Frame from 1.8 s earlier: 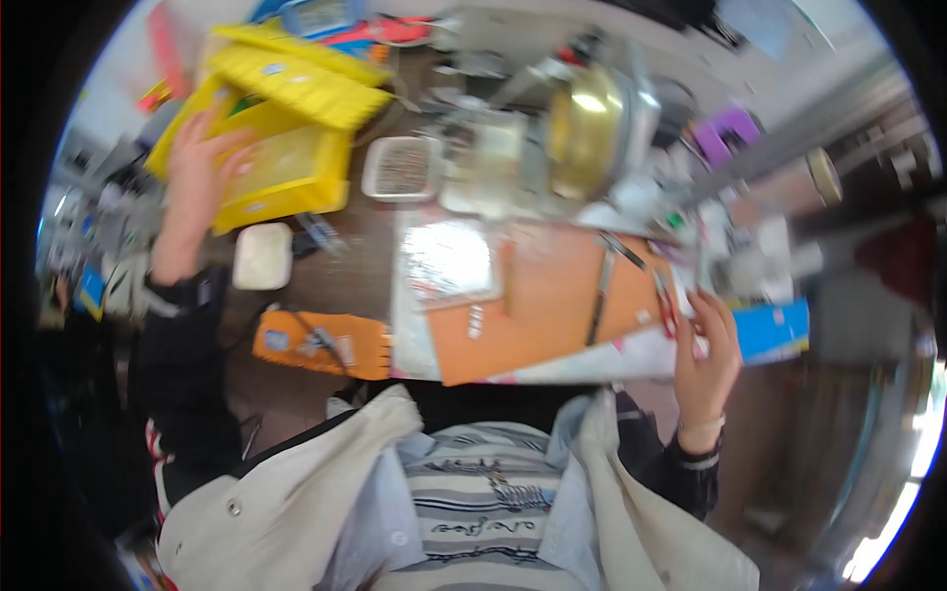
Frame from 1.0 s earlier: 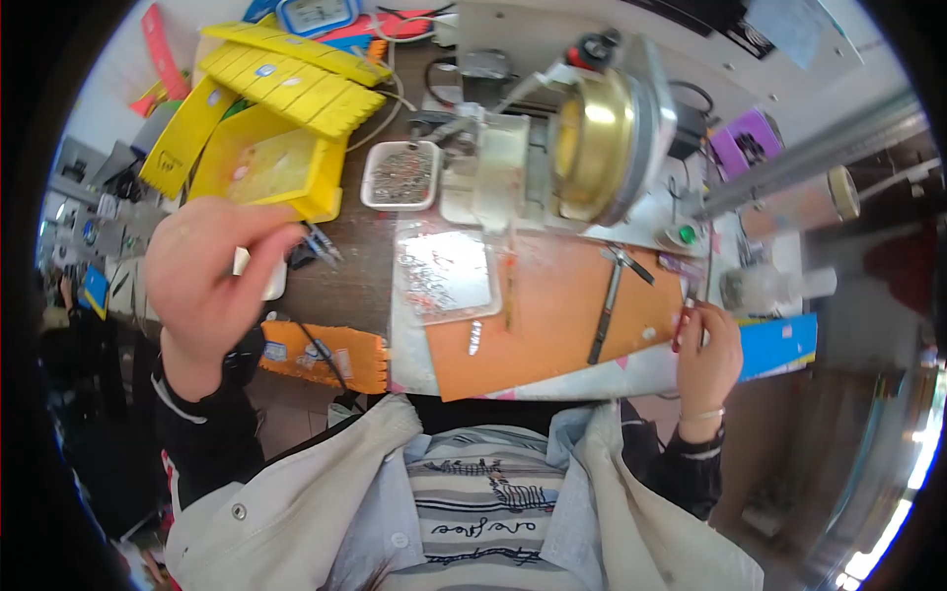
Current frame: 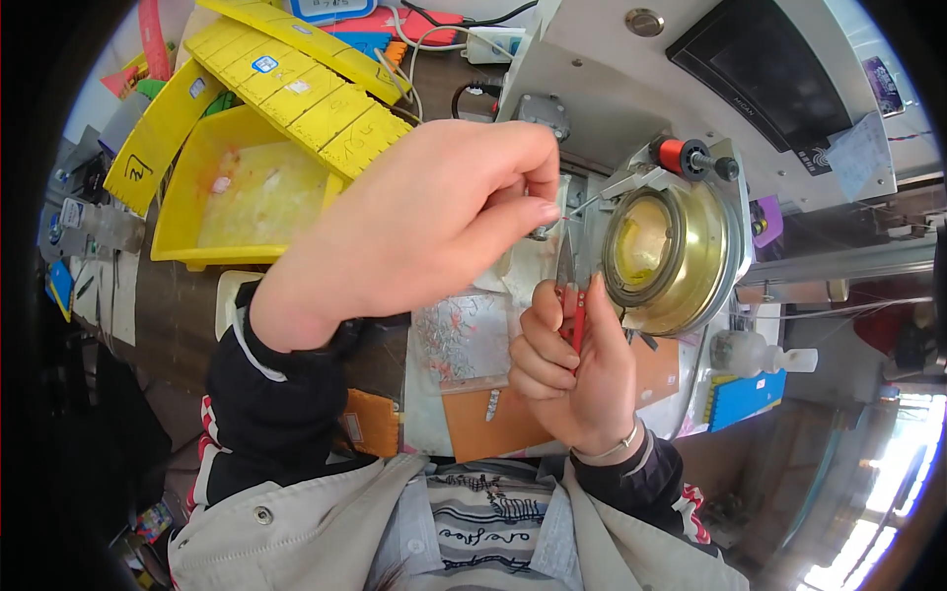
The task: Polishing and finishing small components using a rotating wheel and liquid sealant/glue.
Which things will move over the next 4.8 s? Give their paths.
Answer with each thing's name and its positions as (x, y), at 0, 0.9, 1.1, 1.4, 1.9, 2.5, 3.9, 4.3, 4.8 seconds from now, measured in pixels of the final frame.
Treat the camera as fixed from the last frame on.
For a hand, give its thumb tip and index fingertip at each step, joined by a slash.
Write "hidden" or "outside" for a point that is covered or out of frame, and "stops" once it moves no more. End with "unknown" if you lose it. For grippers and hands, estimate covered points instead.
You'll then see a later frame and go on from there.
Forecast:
red-handled thread snips: (571, 295) (565, 268) (555, 263) (552, 260) (675, 342) (653, 350) stops
left hand: (534, 213)/(522, 203) (560, 221)/(543, 224) (560, 222)/(543, 225) (552, 216)/(532, 218) (576, 397)/(583, 378) (244, 178)/(244, 163) (472, 196)/(475, 197) (547, 217)/(548, 202) (541, 320)/(560, 314)
right hand: (597, 270)/(554, 322) (583, 255)/(566, 308) (578, 253)/(560, 304) (576, 249)/(559, 300) (680, 357)/(663, 338) (654, 379)/(664, 350) (557, 206)/(548, 212) (564, 213)/(549, 226) (567, 310)/(557, 311)

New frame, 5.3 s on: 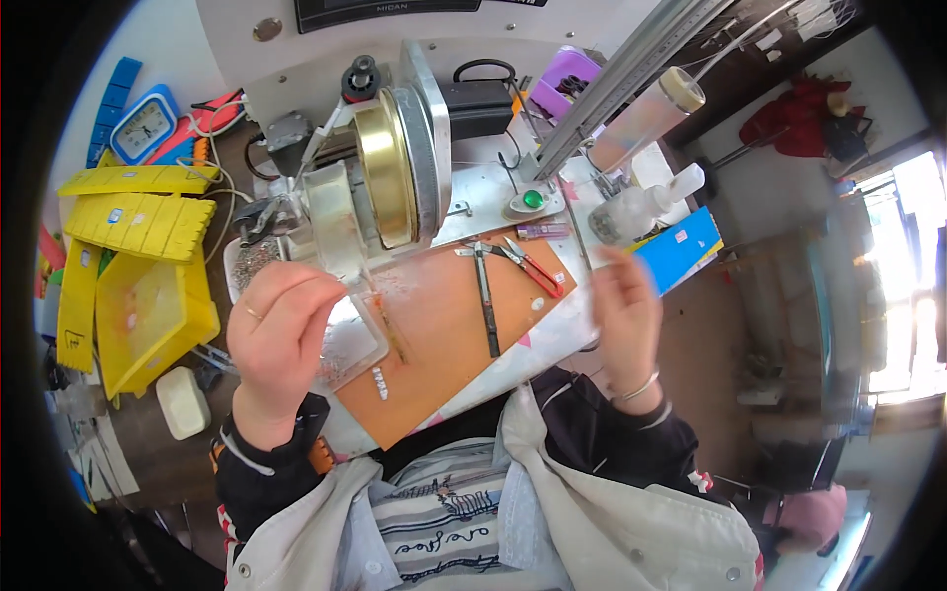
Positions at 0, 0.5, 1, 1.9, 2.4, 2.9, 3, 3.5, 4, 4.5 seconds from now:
white glue bottle with nozzle: (678, 188) (740, 210) (474, 283) (447, 287) (454, 289) (482, 266) (544, 277) (758, 211) (675, 181) (675, 181)
long black utility knife: (487, 300) (487, 300) (487, 300) (487, 300) (487, 300) (487, 300) (487, 300) (487, 300) (487, 300) (515, 298)
tiny metal hook with red thread: (343, 290) (325, 283) (350, 291) (343, 290) (342, 290) (336, 281) (336, 283) (338, 265) (332, 274) (314, 283)
left hand: (326, 288)/(327, 284) (308, 289)/(304, 284) (326, 312)/(323, 302) (339, 319)/(326, 307) (336, 323)/(325, 310) (320, 292)/(317, 281) (318, 286)/(315, 276) (320, 279)/(323, 273) (312, 293)/(312, 287) (292, 299)/(289, 293)
right hand: (594, 275)/(595, 256) (753, 209)/(738, 192) (572, 317)/(528, 249) (558, 329)/(514, 292) (550, 335)/(517, 288) (554, 307)/(519, 229) (620, 305)/(571, 230) (768, 210)/(753, 199) (644, 269)/(652, 243) (535, 298)/(509, 283)

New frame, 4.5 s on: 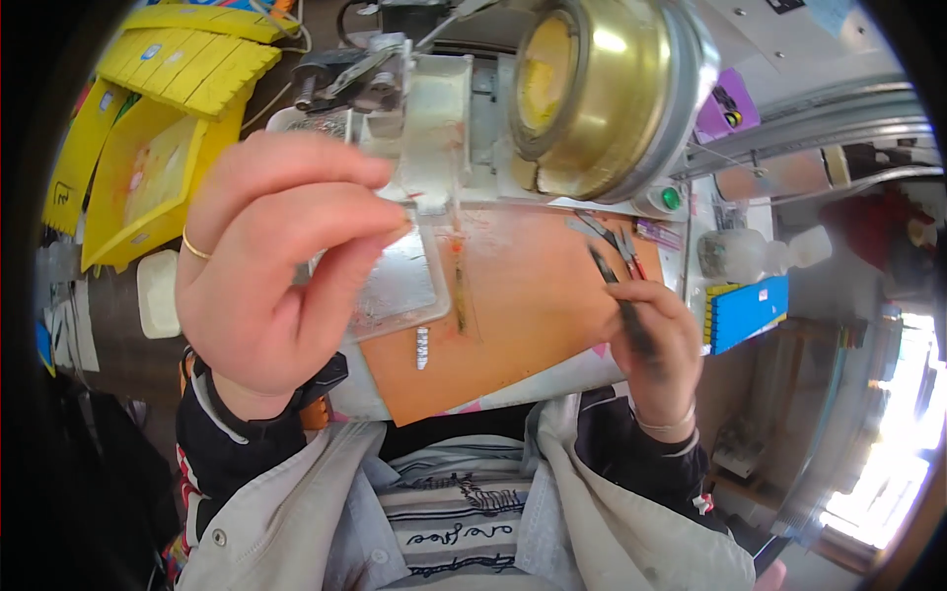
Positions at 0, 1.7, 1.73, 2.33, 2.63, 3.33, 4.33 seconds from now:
long black utility knife: (624, 307) (540, 293) (538, 291) (527, 305) (528, 308) (596, 407) (587, 414)
left hand: (362, 213)/(369, 205) (407, 250)/(411, 242) (410, 254)/(414, 246) (427, 241)/(419, 227) (436, 246)/(429, 234) (414, 246)/(449, 225) (448, 139)/(470, 7)
right hand: (641, 313)/(616, 284) (572, 388)/(551, 380) (582, 384)/(556, 380) (542, 368)/(528, 370) (540, 358)/(530, 366) (562, 414)/(596, 393) (560, 442)/(575, 423)

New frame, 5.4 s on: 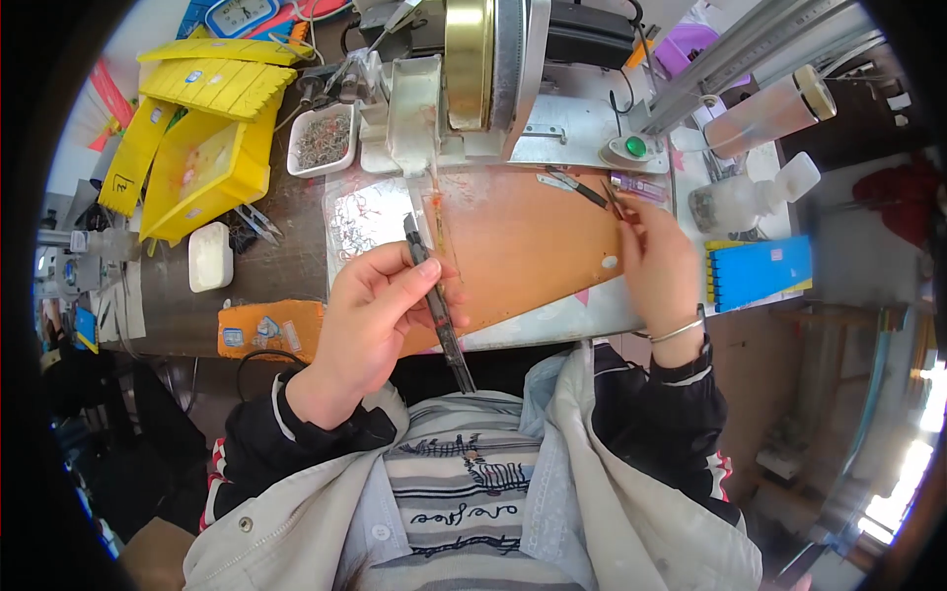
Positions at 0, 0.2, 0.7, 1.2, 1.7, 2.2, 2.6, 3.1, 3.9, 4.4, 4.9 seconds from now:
red-handled thread snips: (618, 210) (647, 223) stops
long black utility knife: (440, 307) (443, 312) (440, 312) (468, 304) (467, 334) hidden hidden hidden (476, 313) (455, 341) hidden
short black-handled blade: (580, 188) (580, 188) (577, 194) (513, 314) (514, 324) (520, 313) (523, 336) (502, 330) (553, 313) (494, 329) (492, 326)
left hand: (425, 263)/(446, 270) (433, 268)/(452, 277) (452, 277)/(483, 277) (475, 309)/(504, 303) (509, 354)/(497, 341) (502, 333)/(490, 330) (515, 355)/(495, 342) (509, 351)/(489, 341) (474, 318)/(490, 304) (475, 341)/(481, 334) (483, 346)/(478, 335)
right hand: (622, 228)/(629, 203) (645, 218)/(651, 197) (596, 203)/(607, 193) (522, 337)/(518, 327) (525, 331)/(526, 339) (518, 330)/(528, 327) (527, 342)/(531, 344) (509, 344)/(517, 344) (557, 332)/(559, 328) (510, 346)/(515, 351) (507, 346)/(515, 348)

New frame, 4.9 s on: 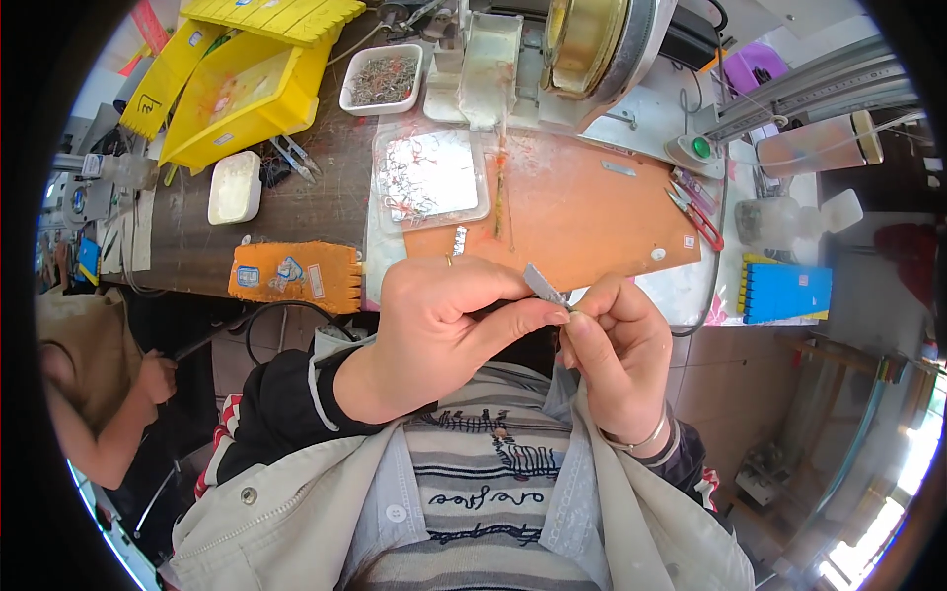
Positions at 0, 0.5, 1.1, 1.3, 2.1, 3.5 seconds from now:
short black-handled blade: (556, 297) (553, 303) (551, 305) (551, 308) (552, 309) (638, 217)
left hand: (542, 317)/(537, 304) (545, 326)/(538, 311) (548, 331)/(526, 317) (543, 332)/(526, 311) (544, 336)/(530, 318) (512, 304)/(535, 285)
right hand: (567, 320)/(573, 324) (562, 328)/(569, 334) (562, 326)/(569, 334) (562, 329)/(569, 335) (562, 331)/(565, 338) (649, 233)/(650, 209)

